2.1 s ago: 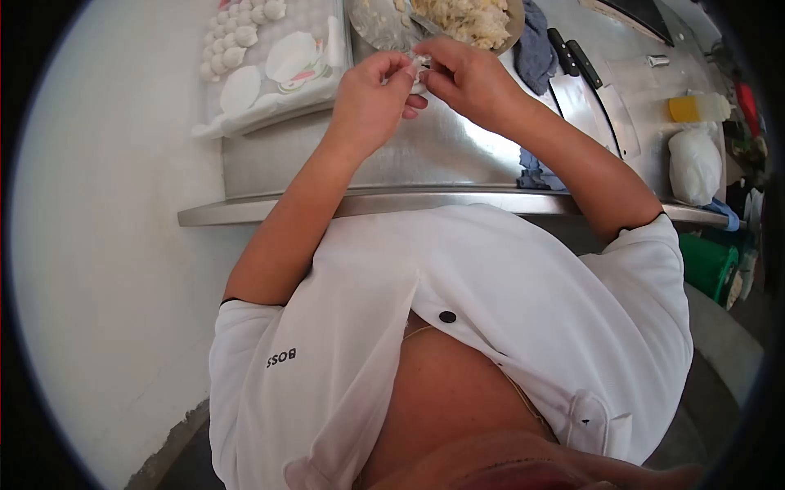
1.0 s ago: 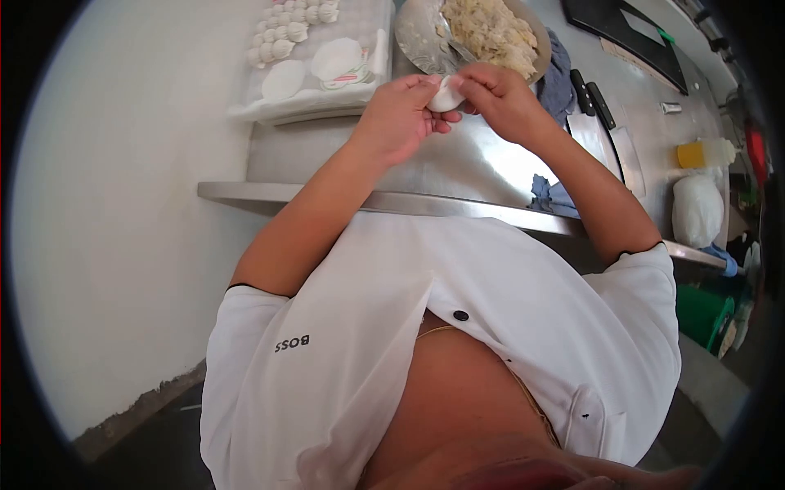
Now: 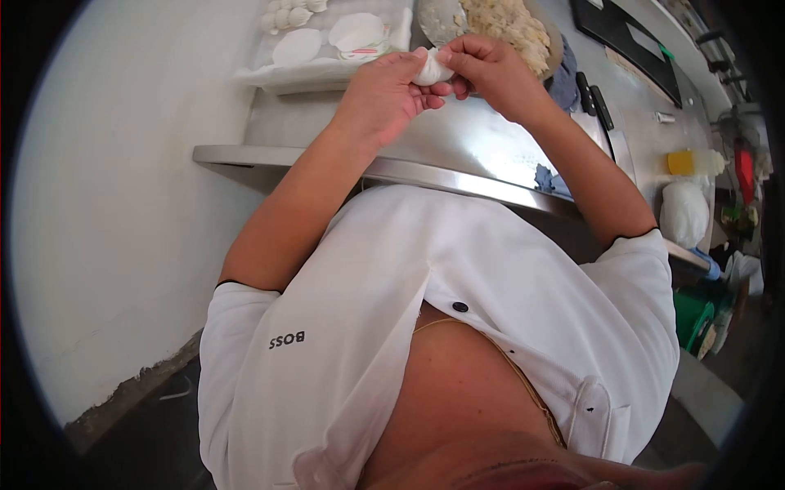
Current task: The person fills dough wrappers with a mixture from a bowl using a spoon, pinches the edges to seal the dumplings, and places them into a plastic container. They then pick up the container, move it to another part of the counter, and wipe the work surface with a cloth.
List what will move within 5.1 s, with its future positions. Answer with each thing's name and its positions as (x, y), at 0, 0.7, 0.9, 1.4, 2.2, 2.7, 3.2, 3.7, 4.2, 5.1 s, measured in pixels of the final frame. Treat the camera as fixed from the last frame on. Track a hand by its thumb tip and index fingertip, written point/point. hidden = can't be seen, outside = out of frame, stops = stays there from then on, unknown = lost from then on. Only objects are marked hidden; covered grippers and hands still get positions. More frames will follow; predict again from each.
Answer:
white pleated dumpling: (430, 69) (337, 0) outside (320, 3) (327, 1) stops
white dough wrapper dumpling: (298, 48) (298, 48) (298, 48) (298, 48) (302, 46) outside outside (426, 87) (445, 90) (465, 77)
flat metal filling spoon: hidden hidden hidden hidden (497, 60) (497, 53) (497, 45) (508, 51) (505, 61) (502, 83)
left hand: (419, 47)/(438, 57) (299, 0)/outside (311, 5)/outside (295, 9)/(291, 2) (285, 31)/(285, 27) outside outside (425, 70)/(432, 75) (439, 52)/(444, 69) (448, 42)/(456, 47)
right hand: (447, 52)/(441, 64) outside outside (323, 1)/(333, 1) (524, 87)/(526, 79) (495, 32)/(493, 31) (515, 45)/(512, 48) (524, 55)/(522, 57) (524, 63)/(520, 57) (535, 103)/(523, 97)

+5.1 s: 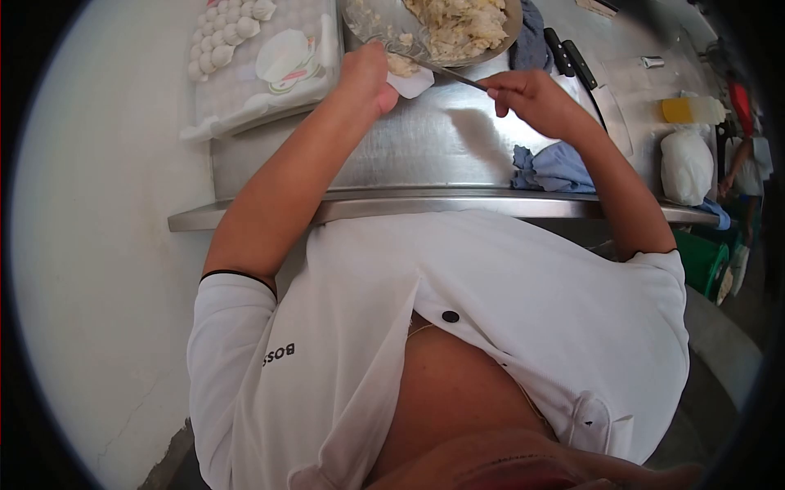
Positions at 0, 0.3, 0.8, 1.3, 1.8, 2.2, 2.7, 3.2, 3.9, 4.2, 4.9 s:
white dough wrapper dumpling: (408, 75) (392, 72) (338, 57) (323, 78) (338, 88) (336, 101) (337, 115) (344, 115) (348, 113) (343, 113) (350, 114)
flat metal filling spoon: (451, 73) (457, 77) (458, 55) (464, 67) stops
left hand: (380, 38)/(392, 40) (371, 37)/(386, 38) (304, 23)/(334, 19) (290, 48)/(320, 37) (306, 69)/(327, 62) (310, 81)/(337, 81) (316, 100)/(334, 98) (325, 101)/(340, 98) (347, 110)/(343, 100) (340, 103)/(344, 98) (343, 109)/(345, 102)
right hand: (494, 90)/(479, 83) (512, 97)/(500, 86) (493, 81)/(490, 80) (364, 107)/(370, 86) (365, 91)/(368, 79) (349, 94)/(358, 92) (353, 108)/(361, 100) (359, 111)/(361, 99) stops

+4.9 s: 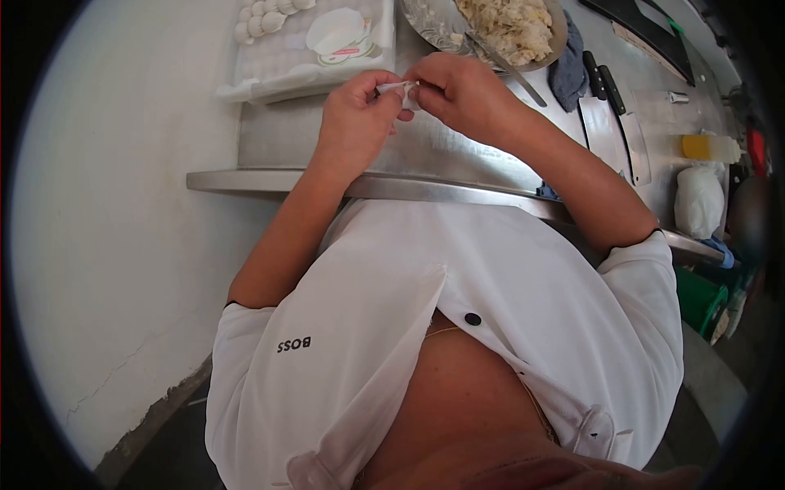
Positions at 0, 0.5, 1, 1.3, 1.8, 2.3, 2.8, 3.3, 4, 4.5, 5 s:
white dough wrapper dumpling: (405, 93) (407, 92) (410, 91) (406, 97) (381, 100) (377, 106) (382, 109) stops
stack of round white wrappers: (335, 31) (335, 31) (335, 31) (335, 31) (335, 31) (335, 31) (345, 30) (335, 30) (347, 16) (342, 20) (372, 24)
left hand: (401, 86)/(401, 81) (402, 83)/(407, 82) (398, 82)/(402, 79) (385, 74)/(416, 82) (363, 81)/(388, 86) (360, 84)/(382, 91) (368, 87)/(387, 93) stops
right hand: (419, 90)/(420, 82) (420, 84)/(427, 84) (422, 83)/(424, 78) (418, 83)/(414, 80) (393, 64)/(393, 62) (387, 6)/(395, 4) (351, 8)/(355, 0) (327, 12)/(327, 5) outside (332, 1)/outside (357, 4)/outside

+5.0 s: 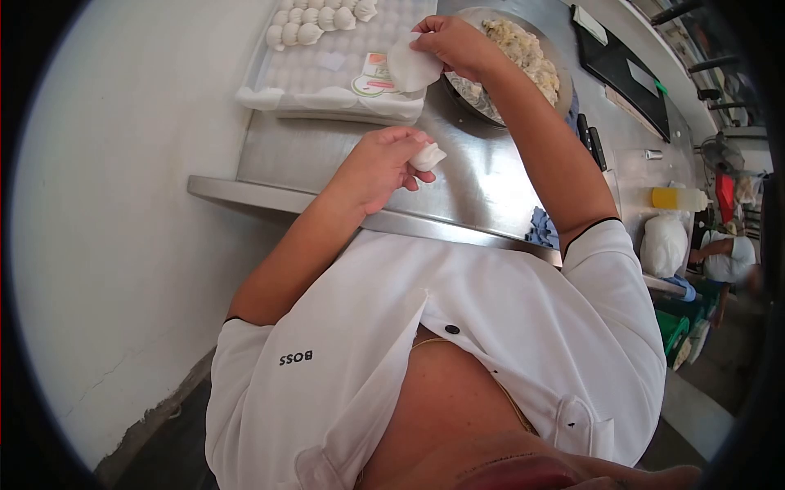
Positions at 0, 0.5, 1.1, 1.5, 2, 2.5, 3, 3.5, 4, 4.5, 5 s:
white dough wrapper dumpling: (425, 156) (424, 156) (424, 158) (423, 159) (424, 160) (422, 159) (431, 157) (436, 161) (439, 149) (459, 155) (454, 132)
stack of round white wrappers: (413, 64) (410, 64) (409, 70) (411, 72) (419, 76) (394, 64) (453, 64) (695, 151) (687, 162) (671, 184) (671, 184)
right hand: (409, 42)/(408, 36) (414, 45)/(412, 38) (411, 46)/(405, 42) (419, 48)/(416, 43) (424, 48)/(417, 47) (402, 39)/(398, 35) (429, 38)/(424, 26) (710, 150)/(706, 157) (470, 160)/(464, 143) (463, 142)/(459, 135) (470, 124)/(465, 140)

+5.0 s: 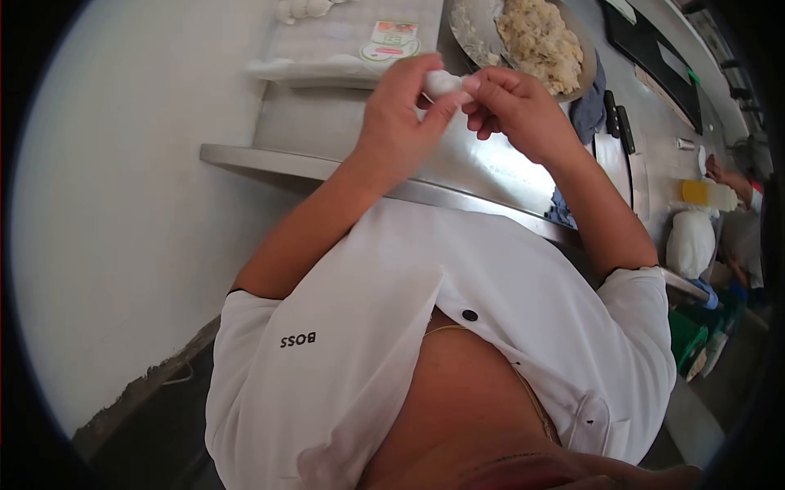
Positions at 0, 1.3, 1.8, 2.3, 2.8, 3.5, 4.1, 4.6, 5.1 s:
white dough wrapper dumpling: (445, 86) (341, 3) stops
round white dough wrapper: hidden hidden hidden hidden hidden (400, 2) (473, 63) (469, 93) (471, 86)
flat metal filling spoon: (539, 98) (539, 98) (539, 98) (539, 98) (526, 69) (530, 61) (540, 60) (543, 59) (541, 76)
left hand: (449, 86)/(433, 58) (328, 37)/(341, 41) (340, 72)/(334, 72) (347, 64)/(344, 44) (416, 73)/(409, 59) outside (479, 59)/(465, 74) (473, 57)/(475, 70) (471, 44)/(473, 61)
right hand: (470, 81)/(467, 100) (337, 6)/(352, 1) outside (579, 106)/(587, 111) (548, 98)/(544, 90) (553, 77)/(538, 63) (562, 74)/(551, 65) (564, 73)/(554, 63) (579, 101)/(567, 94)

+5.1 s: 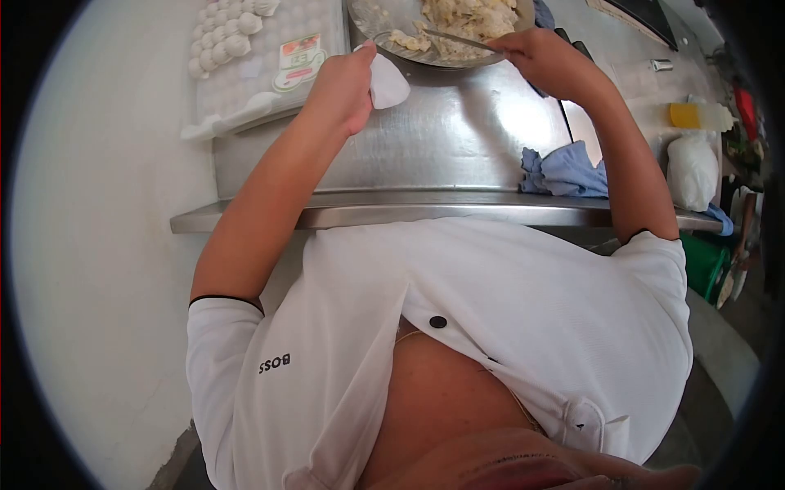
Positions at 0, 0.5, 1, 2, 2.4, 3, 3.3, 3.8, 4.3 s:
round white dough wrapper: (386, 81) (395, 79) (402, 67) (349, 61) (328, 63) (345, 70) (352, 77) (356, 79) (363, 83)
flat metal filling spoon: (464, 40) (441, 44) (448, 77) (415, 64) (393, 25) stops
left hand: (369, 38)/(381, 53) (373, 36)/(383, 49) (371, 32)/(389, 30) (295, 24)/(345, 20) (282, 31)/(330, 19) (324, 48)/(355, 52) (339, 60)/(361, 62) (346, 68)/(365, 65) (352, 70)/(364, 65)
right hand: (514, 56)/(500, 51) (488, 59)/(472, 47) (495, 106)/(475, 84) (418, 69)/(426, 51) (365, 74)/(368, 58) (376, 68)/(383, 61) (378, 68)/(379, 65) (382, 76)/(385, 71) (380, 77)/(385, 74)

